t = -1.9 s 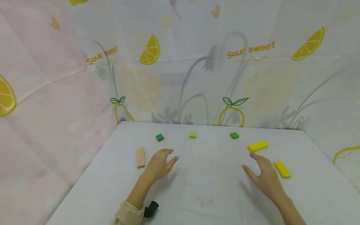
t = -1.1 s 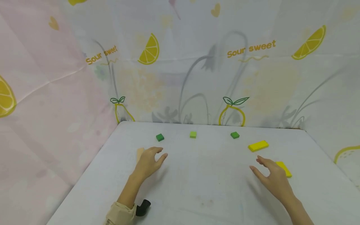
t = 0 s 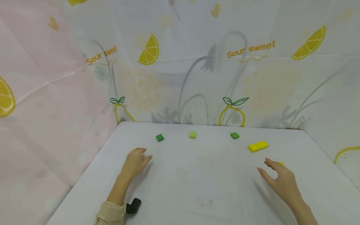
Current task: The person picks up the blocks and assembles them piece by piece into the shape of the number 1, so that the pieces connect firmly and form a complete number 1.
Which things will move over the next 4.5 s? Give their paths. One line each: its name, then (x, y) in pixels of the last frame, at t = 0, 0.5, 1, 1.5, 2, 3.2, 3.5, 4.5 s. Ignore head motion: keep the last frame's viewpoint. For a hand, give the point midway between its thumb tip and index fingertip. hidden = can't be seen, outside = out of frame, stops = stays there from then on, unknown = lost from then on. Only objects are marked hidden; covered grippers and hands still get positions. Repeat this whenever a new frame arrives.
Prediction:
plain wooden rectangular block: (140, 155) (140, 155) (140, 155) (142, 156) (144, 156) (147, 157) (148, 157) (154, 161)
left hand: (145, 154) (142, 162) (138, 164) (139, 166) (138, 166) (139, 166) (139, 167) (145, 165)
right hand: (260, 166) (262, 166) (269, 166) (274, 167) (277, 167) (286, 166) (286, 168) (284, 171)

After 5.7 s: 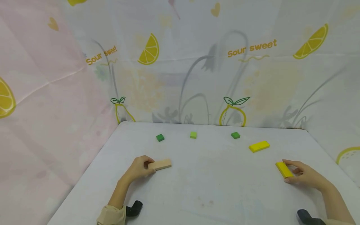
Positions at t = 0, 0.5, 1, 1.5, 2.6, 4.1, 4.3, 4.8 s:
plain wooden rectangular block: (160, 165) (165, 167) (174, 168) (178, 170) (184, 175) (194, 182) (196, 183) (197, 184)
yellow rectangular block: (284, 169) (282, 169) (282, 168) (282, 169) (281, 167) (277, 167) (276, 167) (272, 166)
left hand: (151, 168) (157, 169) (165, 170) (169, 172) (175, 176) (186, 184) stops
right hand: (281, 171) (281, 170) (281, 170) (282, 170) (281, 169) (276, 169) (275, 169) (271, 168)

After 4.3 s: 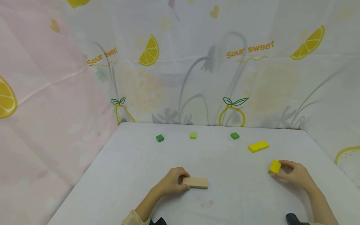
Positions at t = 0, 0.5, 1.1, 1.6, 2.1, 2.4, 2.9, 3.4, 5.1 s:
plain wooden rectangular block: (195, 182) (196, 184) (201, 188) (204, 188) stops
yellow rectangular block: (274, 167) (271, 166) (265, 165) (257, 164) (242, 163) (235, 165) (229, 165) (224, 165) (212, 172)
left hand: (187, 184) (188, 185) (193, 189) stops
right hand: (274, 169) (270, 168) (264, 167) (255, 167) (240, 165) (233, 166) (227, 167) (223, 167) (209, 174)

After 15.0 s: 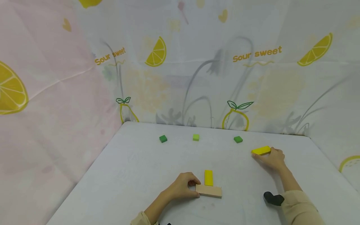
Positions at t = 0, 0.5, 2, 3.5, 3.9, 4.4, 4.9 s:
yellow rectangular block: (261, 151) (261, 151) (223, 150) (211, 155) stops
right hand: (261, 153) (261, 153) (222, 151) (209, 155) stops

